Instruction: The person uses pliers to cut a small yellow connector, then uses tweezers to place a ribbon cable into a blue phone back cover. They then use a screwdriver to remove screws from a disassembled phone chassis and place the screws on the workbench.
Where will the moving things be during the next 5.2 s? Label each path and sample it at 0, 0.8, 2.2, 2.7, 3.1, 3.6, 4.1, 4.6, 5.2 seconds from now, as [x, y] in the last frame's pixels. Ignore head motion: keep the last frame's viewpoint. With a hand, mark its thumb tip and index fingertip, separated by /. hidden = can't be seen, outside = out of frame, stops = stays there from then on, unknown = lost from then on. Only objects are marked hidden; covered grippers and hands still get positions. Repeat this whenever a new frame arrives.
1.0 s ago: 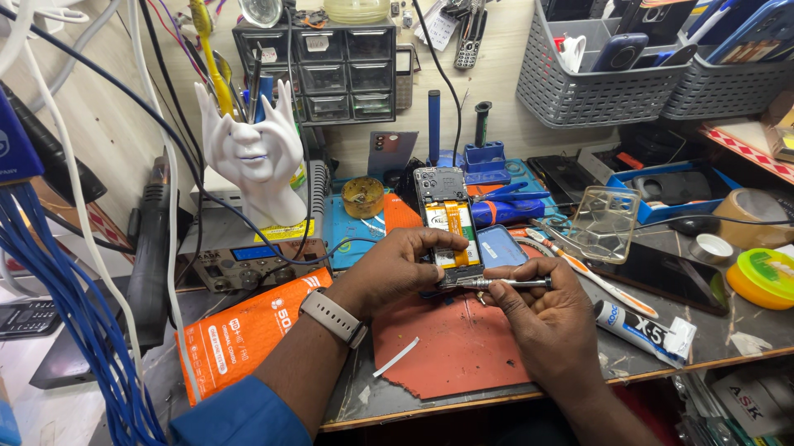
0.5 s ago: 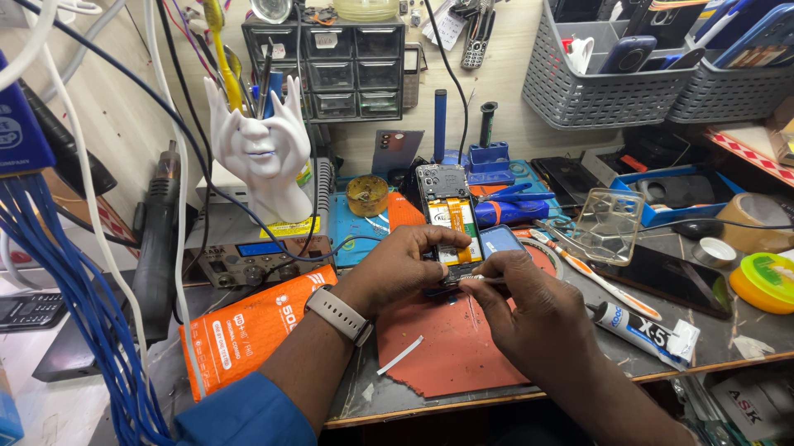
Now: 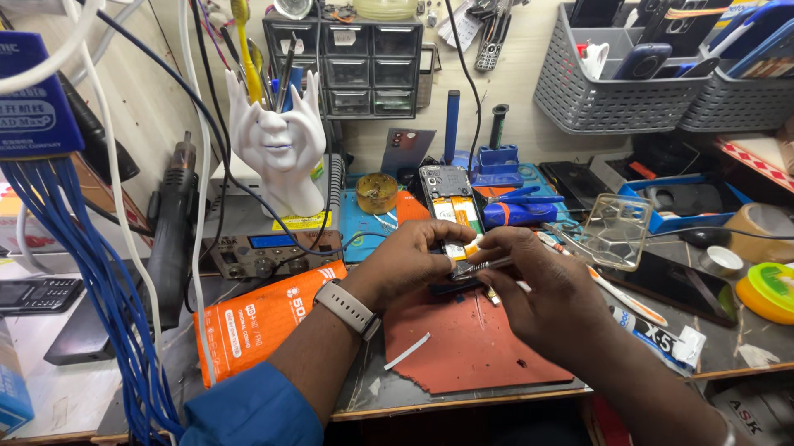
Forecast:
disassembled phone chassis: [453, 221] [450, 216] [450, 208] [449, 209] [449, 209] [439, 192] [433, 188] [427, 187] [422, 185]
silver precision screwdriver: [494, 263] [492, 269] [492, 252] [492, 256] [500, 254] [534, 405] [523, 342] [523, 330] [551, 274]
red rubber work mat: [462, 342] [462, 342] [462, 342] [462, 342] [462, 342] [462, 342] [484, 303] [475, 295] [480, 325]
left hand: [450, 268]/[475, 242] [445, 266]/[471, 237] [444, 257]/[468, 227] [444, 258]/[469, 228] [449, 256]/[470, 229] [427, 216]/[449, 195] [422, 209]/[442, 187] [420, 212]/[440, 188] [417, 207]/[434, 186]
right hand: [474, 279]/[487, 245] [481, 280]/[482, 261] [466, 265]/[490, 238] [467, 269]/[492, 238] [484, 264]/[503, 238] [529, 420]/[546, 406] [532, 362]/[555, 360] [528, 353]/[555, 347] [534, 276]/[542, 264]

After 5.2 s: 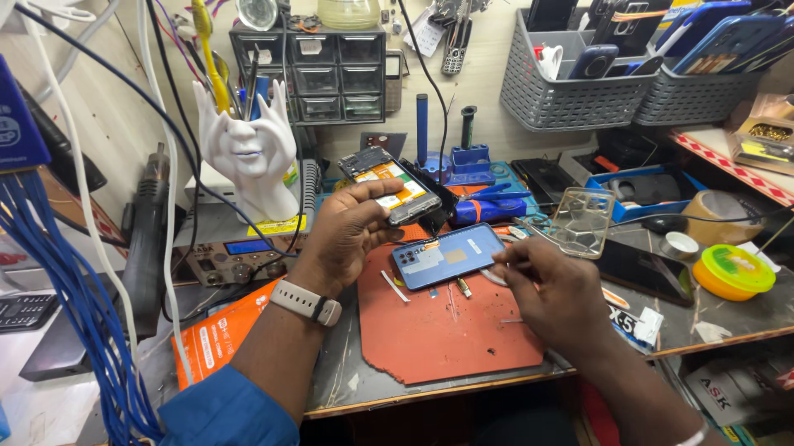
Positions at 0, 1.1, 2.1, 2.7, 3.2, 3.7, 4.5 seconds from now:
disassembled phone chassis: [390, 185] [383, 180] [381, 182] [389, 149] [339, 182] [374, 153] [362, 134]
silver precision screwdriver: [516, 264] [548, 206] [486, 270] [479, 305] [497, 275] [517, 244] hidden
blue phone back cover: [448, 256] [448, 256] [442, 258] [481, 259] stops
left hand: [386, 206]/[402, 186] [381, 206]/[398, 185] [381, 218]/[362, 169] [372, 185]/[362, 124] [321, 214]/[319, 147] [359, 162]/[359, 137] [356, 145]/[348, 119]
right hand: [500, 267]/[508, 255] [532, 202]/[550, 171] [498, 278]/[492, 267] [470, 298]/[475, 276] [314, 352]/[312, 321] [493, 246]/[496, 242] [363, 211]/[367, 202]

